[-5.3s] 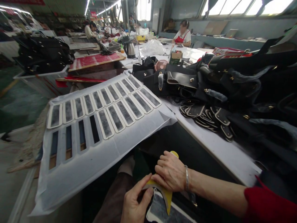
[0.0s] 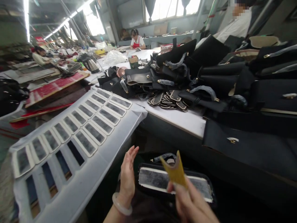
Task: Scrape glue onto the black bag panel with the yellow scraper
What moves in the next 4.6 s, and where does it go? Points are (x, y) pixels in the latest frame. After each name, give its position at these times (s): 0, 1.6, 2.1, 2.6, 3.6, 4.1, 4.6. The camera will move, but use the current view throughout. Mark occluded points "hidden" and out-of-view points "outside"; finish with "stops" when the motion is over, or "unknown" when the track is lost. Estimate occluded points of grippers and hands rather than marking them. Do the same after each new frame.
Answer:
black handbag with white-edged base: (174, 185) (188, 176) (177, 163) (162, 180) (162, 159) stops

